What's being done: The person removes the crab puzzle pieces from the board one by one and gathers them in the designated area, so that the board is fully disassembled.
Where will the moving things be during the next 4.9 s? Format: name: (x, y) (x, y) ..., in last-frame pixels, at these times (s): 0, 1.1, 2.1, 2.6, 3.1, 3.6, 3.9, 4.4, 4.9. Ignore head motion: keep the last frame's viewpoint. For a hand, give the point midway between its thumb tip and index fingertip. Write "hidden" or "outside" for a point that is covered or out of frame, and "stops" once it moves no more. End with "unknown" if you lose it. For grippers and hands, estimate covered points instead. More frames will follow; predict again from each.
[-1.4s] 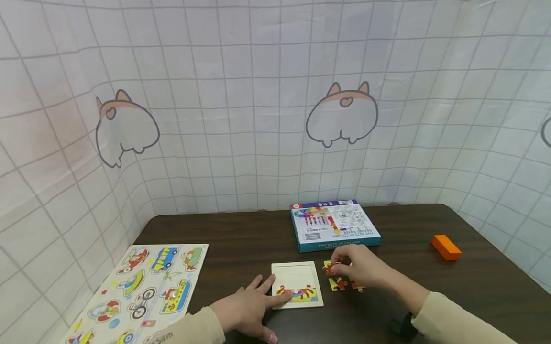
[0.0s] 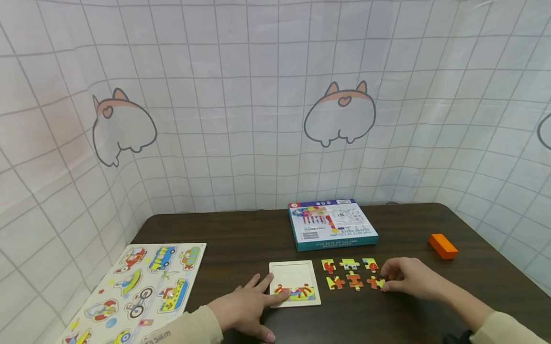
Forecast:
right hand: (377, 278) (375, 276) (348, 273) (295, 286) (294, 289) (294, 286) (289, 289) (282, 289) (281, 282)

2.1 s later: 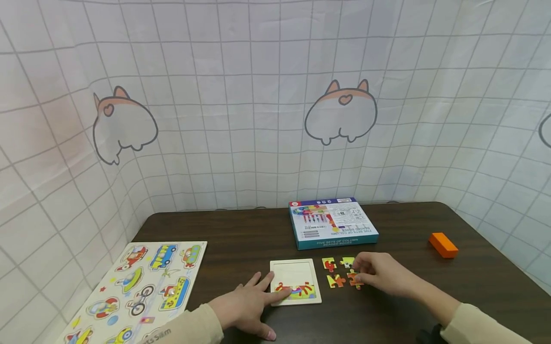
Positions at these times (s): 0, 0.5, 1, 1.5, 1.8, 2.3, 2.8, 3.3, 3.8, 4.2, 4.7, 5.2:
jigsaw corner piece with red crab legs: (282, 290) (282, 290) (282, 290) (282, 290) (282, 291) (281, 291) (283, 290) (298, 276) (341, 286) (343, 299) stops
right hand: (349, 271) (296, 284) (294, 287) (294, 285) (289, 287) (283, 287) (282, 281) (297, 266) (335, 274) (337, 285) (343, 296) (342, 298)

